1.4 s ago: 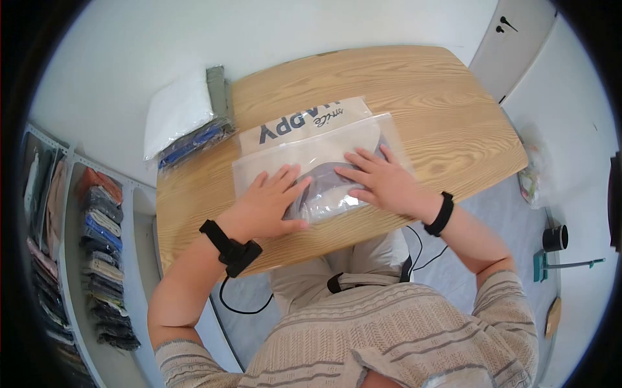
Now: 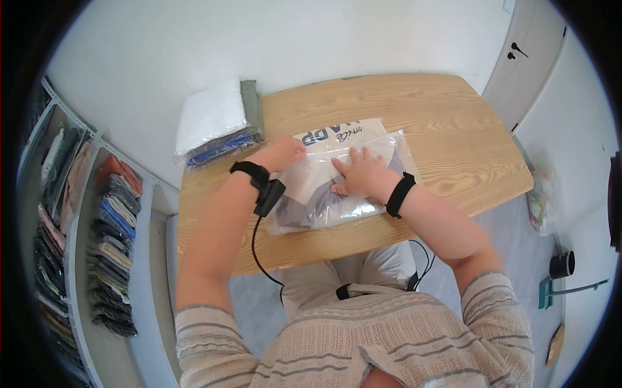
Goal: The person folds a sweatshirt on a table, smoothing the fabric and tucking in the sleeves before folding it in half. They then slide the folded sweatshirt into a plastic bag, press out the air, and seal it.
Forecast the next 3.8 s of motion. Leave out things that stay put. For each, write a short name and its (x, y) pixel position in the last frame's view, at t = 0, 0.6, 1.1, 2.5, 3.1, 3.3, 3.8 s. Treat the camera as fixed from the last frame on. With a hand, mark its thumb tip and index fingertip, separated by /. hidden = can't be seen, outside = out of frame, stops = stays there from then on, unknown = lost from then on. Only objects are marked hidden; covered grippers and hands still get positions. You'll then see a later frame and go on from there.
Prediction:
beige printed sweatshirt in clear plastic bag: (338, 176) (332, 177) (336, 175) (324, 156) (326, 154) (327, 155) (335, 181)
left hand: (304, 158)/(302, 154) (275, 166)/(270, 166) (294, 228)/(296, 197) (224, 159)/(235, 151) (264, 173)/(253, 161) (253, 151)/(249, 154) (279, 202)/(272, 185)

